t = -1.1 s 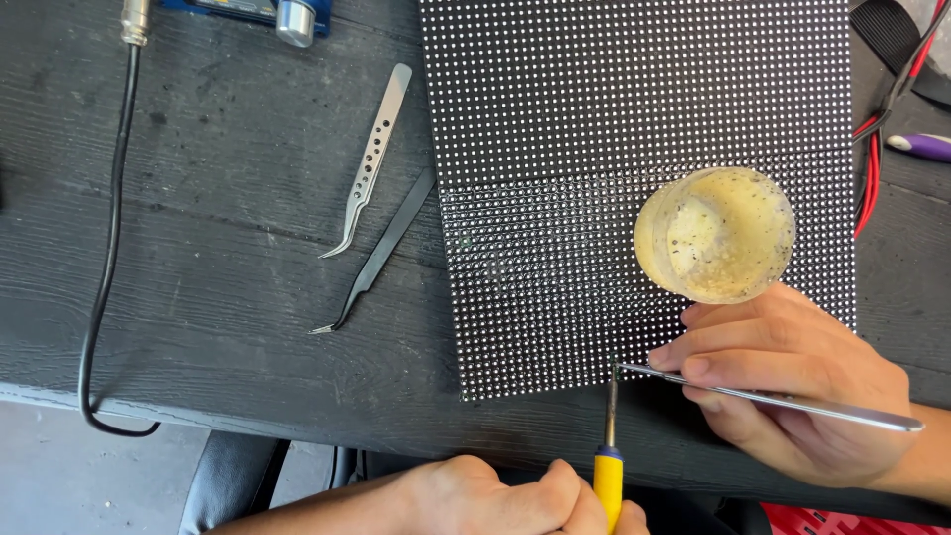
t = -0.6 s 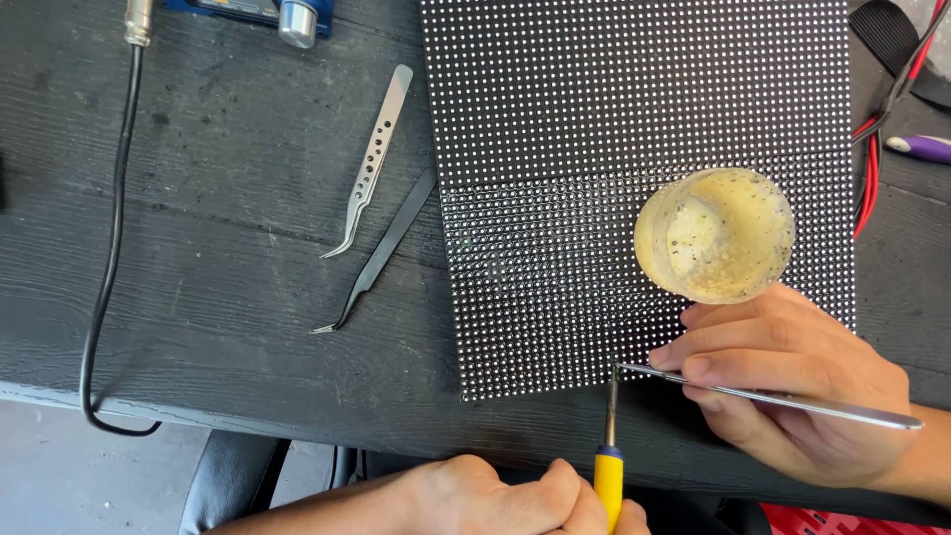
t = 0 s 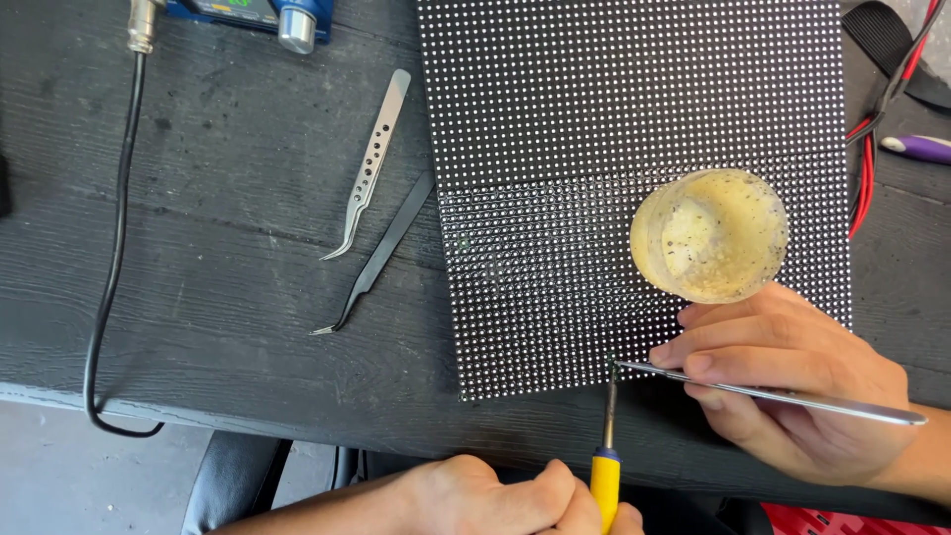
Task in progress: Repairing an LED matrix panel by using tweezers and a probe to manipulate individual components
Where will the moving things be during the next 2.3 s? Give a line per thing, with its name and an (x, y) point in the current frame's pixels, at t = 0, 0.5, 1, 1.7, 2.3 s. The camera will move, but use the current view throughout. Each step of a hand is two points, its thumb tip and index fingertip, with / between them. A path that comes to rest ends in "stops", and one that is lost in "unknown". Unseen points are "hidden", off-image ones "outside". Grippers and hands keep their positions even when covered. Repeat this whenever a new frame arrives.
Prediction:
left hand: (594, 521)/(625, 504) (609, 512)/(631, 498) (611, 508)/(615, 490) (594, 491)/(602, 512) (606, 495)/(611, 512)

